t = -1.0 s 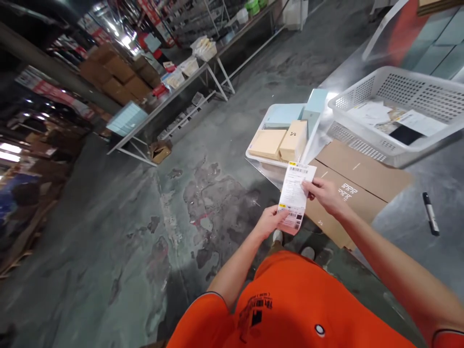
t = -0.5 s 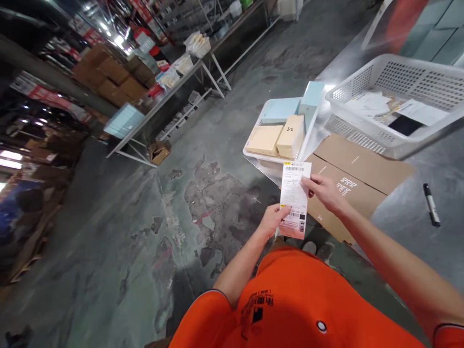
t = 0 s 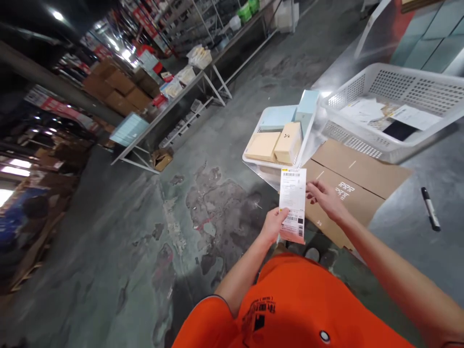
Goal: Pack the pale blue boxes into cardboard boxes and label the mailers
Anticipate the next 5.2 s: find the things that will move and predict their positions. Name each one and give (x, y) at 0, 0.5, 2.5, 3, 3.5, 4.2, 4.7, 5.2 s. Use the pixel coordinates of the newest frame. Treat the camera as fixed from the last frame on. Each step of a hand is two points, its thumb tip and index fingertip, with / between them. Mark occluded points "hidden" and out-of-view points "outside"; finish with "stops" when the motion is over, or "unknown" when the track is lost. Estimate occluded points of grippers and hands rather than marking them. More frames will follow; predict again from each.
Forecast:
strip of shipping labels: (292, 205) (294, 209) (297, 201) (319, 236) (340, 242) (315, 247) (307, 248) (310, 226)
flattened cardboard box with small white text: (351, 190) (351, 190) (341, 194) (388, 213) outside outside stops
white shipping label: hidden hidden (325, 194) (374, 219) outside outside stops
left hand: (292, 208)/(291, 213) (295, 212)/(294, 211) (283, 203)/(283, 204) (295, 224)/(297, 228) (334, 246)/(327, 245) (331, 235)/(321, 229) unknown
right hand: (304, 184)/(305, 191) (305, 193)/(308, 201) (356, 218)/(368, 220) (445, 268)/outside outside (321, 232)/(317, 233) (320, 234)/(319, 234) (338, 204)/(339, 205)

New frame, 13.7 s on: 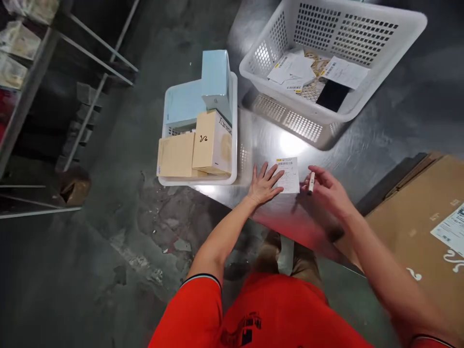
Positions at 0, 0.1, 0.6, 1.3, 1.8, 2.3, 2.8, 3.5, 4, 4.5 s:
strip of shipping labels: (288, 175) (285, 174) (283, 175) (284, 173) (285, 173) (285, 173) (285, 173) (285, 174) (310, 113) hidden
black and white marker: (312, 181) (312, 191) (299, 181) (302, 181) (303, 181) (305, 182) (307, 183) (316, 179) (336, 197) (354, 95)
left hand: (282, 188)/(283, 172) (282, 189)/(283, 171) (279, 189)/(282, 171) (278, 189)/(283, 178) (279, 188)/(283, 177) (279, 188)/(284, 177) (279, 189)/(284, 176) (281, 189)/(284, 176) (296, 129)/(301, 121) (326, 115)/(325, 101)
right hand: (309, 183)/(308, 172) (297, 184)/(301, 183) (286, 173)/(286, 169) (285, 173)/(285, 174) (287, 172)/(286, 174) (288, 171)/(287, 173) (289, 172)/(288, 173) (295, 165)/(297, 165) (322, 186)/(325, 182) (409, 124)/(415, 85)

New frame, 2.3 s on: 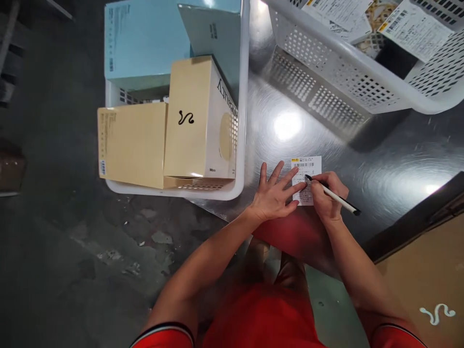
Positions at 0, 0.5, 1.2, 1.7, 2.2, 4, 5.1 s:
strip of shipping labels: (307, 180) (307, 180) (307, 180) (414, 88) hidden hidden hidden
black and white marker: (332, 194) (336, 196) (346, 189) (375, 219) (444, 68) (430, 36) (430, 36)
cream product box: (199, 120) (199, 120) (199, 120) (199, 120) (199, 120) (199, 120) (355, 163)
cream product box: (132, 144) (132, 144) (132, 144) (132, 144) (132, 144) (117, 140) (99, 132)
pale blue box: (212, 25) (212, 25) (212, 25) (212, 25) (212, 25) (212, 25) outside
left hand: (297, 200)/(304, 184) (296, 200)/(305, 183) (299, 200)/(305, 184) (374, 120)/(383, 104) (433, 97)/(430, 68) (119, 159)/(99, 90) (184, 7)/outside
right hand: (316, 180)/(312, 181) (318, 181)/(314, 183) (328, 173)/(328, 171) (390, 222)/(382, 207) outside (437, 234)/(439, 163) (321, 201)/(339, 173)

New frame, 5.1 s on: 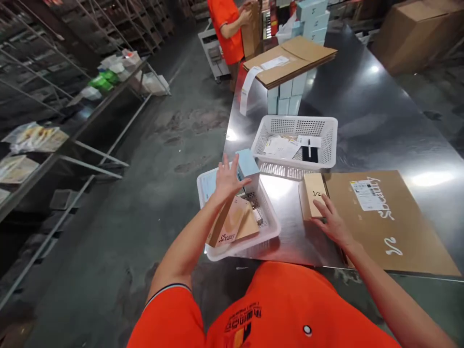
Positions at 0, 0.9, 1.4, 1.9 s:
cream product box: (233, 222) (233, 222) (233, 222) (255, 200)
pale blue box: (247, 166) (323, 183) (328, 183) (335, 183)
left hand: (247, 181)/(235, 157) (316, 178)/(314, 165) (294, 162)/(279, 145) (251, 197)/(222, 180)
right hand: (312, 216)/(311, 202) (348, 216)/(338, 185) unknown

